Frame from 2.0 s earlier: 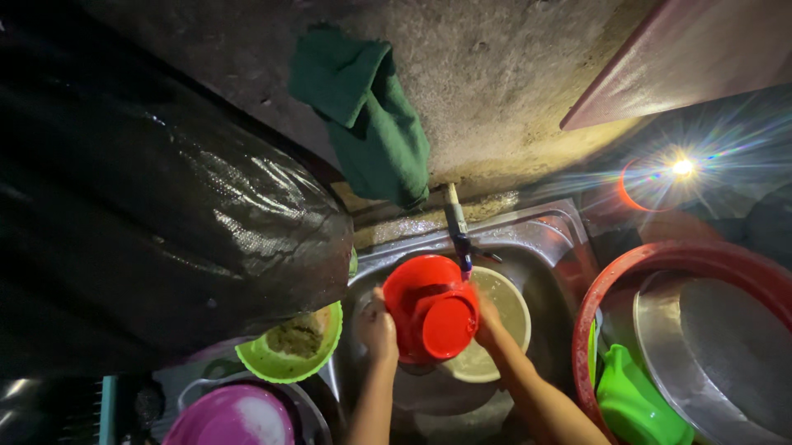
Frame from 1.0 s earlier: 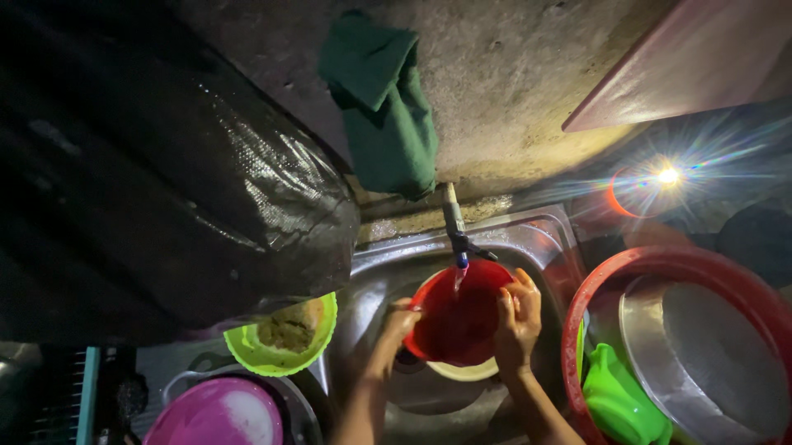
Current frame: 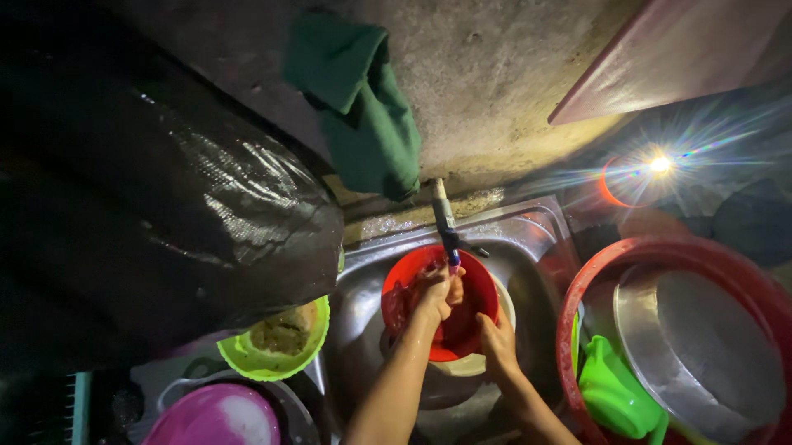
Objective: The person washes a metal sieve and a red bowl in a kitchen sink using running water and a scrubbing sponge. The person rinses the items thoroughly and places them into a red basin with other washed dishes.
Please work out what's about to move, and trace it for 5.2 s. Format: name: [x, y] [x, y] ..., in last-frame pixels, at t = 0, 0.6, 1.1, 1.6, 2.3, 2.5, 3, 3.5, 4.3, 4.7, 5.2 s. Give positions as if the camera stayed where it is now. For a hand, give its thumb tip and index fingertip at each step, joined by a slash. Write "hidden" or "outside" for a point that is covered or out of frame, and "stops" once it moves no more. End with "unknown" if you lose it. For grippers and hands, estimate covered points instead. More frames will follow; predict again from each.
red plastic bowl: [441, 302] [455, 295] [424, 302] [421, 345] [340, 371] [340, 372] [358, 390] [456, 386] [462, 387] [441, 381] [439, 358]
left hand: [461, 263]/[465, 272] [414, 309]/[407, 293] [387, 331]/[381, 302] [354, 353]/[371, 345] [411, 390]/[423, 372] [400, 388]/[410, 372] [395, 404]/[408, 399] [402, 397]/[405, 401] [428, 415]/[422, 394] [417, 421]/[392, 382] [415, 400]/[398, 369]
right hand: [479, 316]/[482, 293] [488, 316]/[492, 307] [457, 294]/[465, 276] [464, 365]/[458, 379] [386, 416]/[382, 400] [364, 428]/[365, 403] [404, 416]/[398, 412] [481, 424]/[480, 425] [488, 421]/[479, 429] [468, 410]/[465, 411] [487, 379]/[493, 363]

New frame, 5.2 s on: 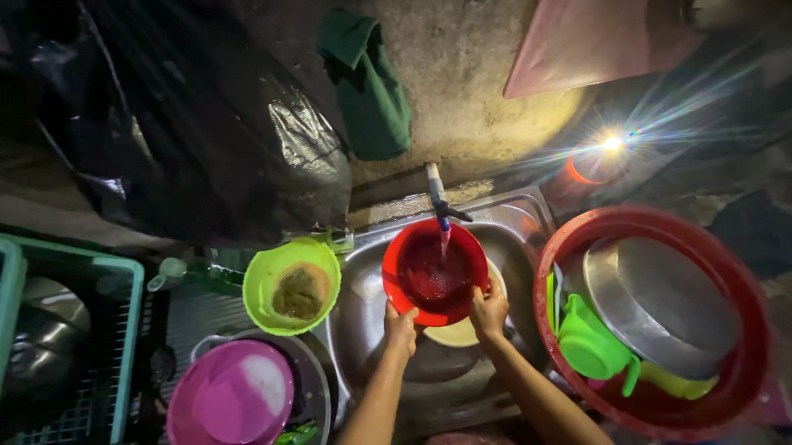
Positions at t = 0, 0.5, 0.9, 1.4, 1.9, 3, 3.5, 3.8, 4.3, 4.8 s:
red plastic bowl: [434, 272] [448, 290] [424, 295] [437, 271] [391, 274] [388, 310] [449, 352] [499, 358] [670, 314] [658, 350]
left hand: [416, 307]/[401, 286] [410, 307]/[420, 307] [373, 284]/[383, 284] [392, 280]/[398, 277] [349, 293]/[360, 280] [349, 304]/[358, 303] [441, 348]/[440, 343] [461, 368]/[459, 354] [599, 437]/[608, 399] [584, 437]/[587, 401]
right hand: [474, 284]/[479, 272] [447, 331]/[447, 327] [463, 275]/[450, 271] [475, 276]/[462, 270] [434, 243]/[430, 242] [443, 251]/[441, 255] [494, 343]/[474, 333] [577, 360]/[564, 344] [701, 334]/[706, 314] [702, 366]/[697, 346]

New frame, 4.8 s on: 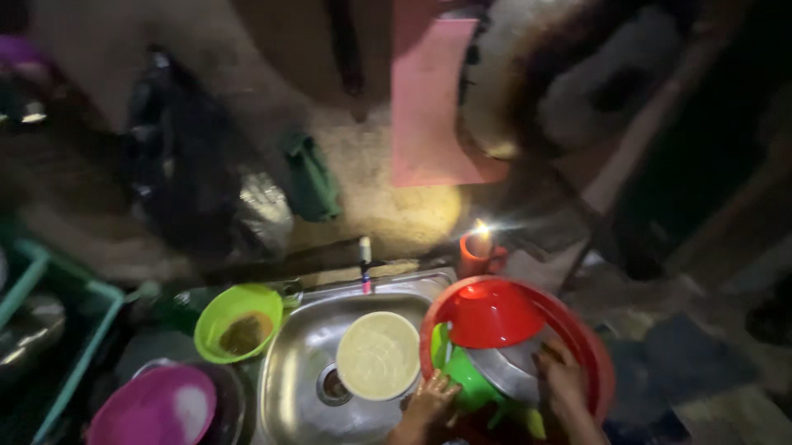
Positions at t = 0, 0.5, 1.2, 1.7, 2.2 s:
left hand: [457, 414]/[460, 385] [452, 429]/[447, 396] outside outside outside
right hand: [542, 352]/[543, 340] [466, 409]/[457, 371] outside outside outside

